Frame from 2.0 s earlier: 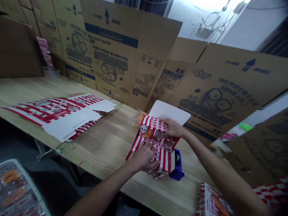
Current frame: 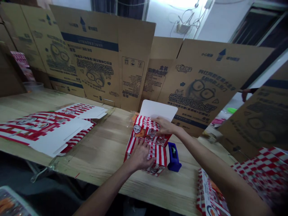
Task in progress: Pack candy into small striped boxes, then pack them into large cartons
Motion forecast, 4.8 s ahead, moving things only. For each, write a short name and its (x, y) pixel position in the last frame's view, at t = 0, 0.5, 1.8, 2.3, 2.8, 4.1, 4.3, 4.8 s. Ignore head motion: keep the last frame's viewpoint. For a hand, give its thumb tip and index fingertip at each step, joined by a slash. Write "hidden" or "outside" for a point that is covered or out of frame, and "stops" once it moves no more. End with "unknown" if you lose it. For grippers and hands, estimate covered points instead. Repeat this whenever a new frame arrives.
large red-and-white striped gift box: (148, 150) (148, 149) (146, 150) (145, 158) (145, 162) (146, 158) stops
bunch of small striped candy boxes: (151, 130) (149, 134) (150, 135) (145, 142) (145, 144) hidden hidden hidden
left hand: (155, 158)/(149, 149) (155, 157)/(149, 149) (133, 129)/(139, 131) (132, 143)/(132, 138) (135, 142)/(133, 129) (139, 175)/(142, 158) (137, 176)/(142, 161) (141, 172)/(143, 159)
right hand: (156, 134)/(151, 119) (146, 137)/(145, 125) unknown

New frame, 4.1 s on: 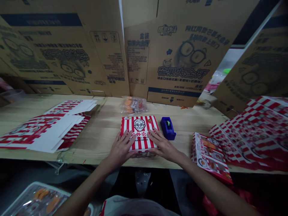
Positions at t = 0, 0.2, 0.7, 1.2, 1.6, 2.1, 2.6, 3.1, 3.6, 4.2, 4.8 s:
left hand: (136, 150)/(137, 136) (134, 151)/(137, 138) (136, 147)/(138, 137) (135, 154)/(139, 140) (144, 151)/(147, 141) (144, 151)/(146, 139) (157, 146)/(162, 139) (151, 150)/(159, 143) (154, 150)/(157, 142) (154, 151)/(159, 148) (155, 152)/(161, 147)
right hand: (150, 151)/(146, 135) (150, 149)/(146, 135) (153, 143)/(146, 135) (156, 145)/(148, 139) (159, 149)/(154, 135) (160, 146)/(155, 139) (155, 149)/(163, 136) (155, 149)/(159, 138) (154, 150)/(157, 140) (155, 150)/(161, 135) (154, 151)/(158, 137)

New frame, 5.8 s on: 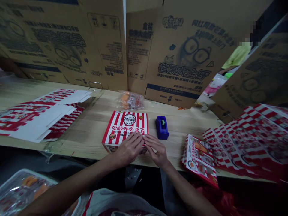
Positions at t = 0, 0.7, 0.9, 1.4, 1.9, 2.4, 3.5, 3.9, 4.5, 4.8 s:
left hand: (141, 148)/(145, 142) (129, 150)/(133, 144) (129, 148)/(134, 145) (131, 141)/(135, 139) (126, 141)/(127, 134) (128, 138)/(126, 131) (125, 136)/(125, 132) (124, 136)/(125, 132) stops
right hand: (148, 145)/(144, 142) (147, 150)/(144, 144) (146, 149)/(141, 148) (145, 142)/(142, 138) (146, 138)/(142, 134) (145, 139)/(142, 135) (165, 129)/(164, 132) unknown

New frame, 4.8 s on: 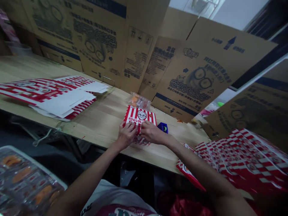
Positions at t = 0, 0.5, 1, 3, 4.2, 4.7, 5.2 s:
right hand: (141, 135)/(142, 136) (141, 131)/(143, 129) (147, 146)/(143, 140) unknown

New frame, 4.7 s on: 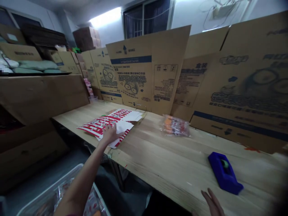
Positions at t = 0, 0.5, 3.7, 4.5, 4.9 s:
large striped fold-up gift box blank: (110, 124) (111, 128) (235, 206) (217, 197) (210, 195)
left hand: (124, 134)/(116, 124) (125, 140)/(123, 142) (181, 162)/(179, 147) (184, 174)/(179, 152) (181, 177)/(181, 160)

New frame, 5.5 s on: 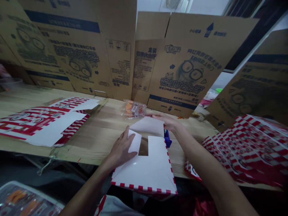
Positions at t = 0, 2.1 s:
large striped fold-up gift box blank: (145, 159) (152, 148)
left hand: (134, 151)/(135, 137) (128, 160)/(121, 91)
right hand: (153, 114)/(147, 115) (200, 144)/(201, 114)

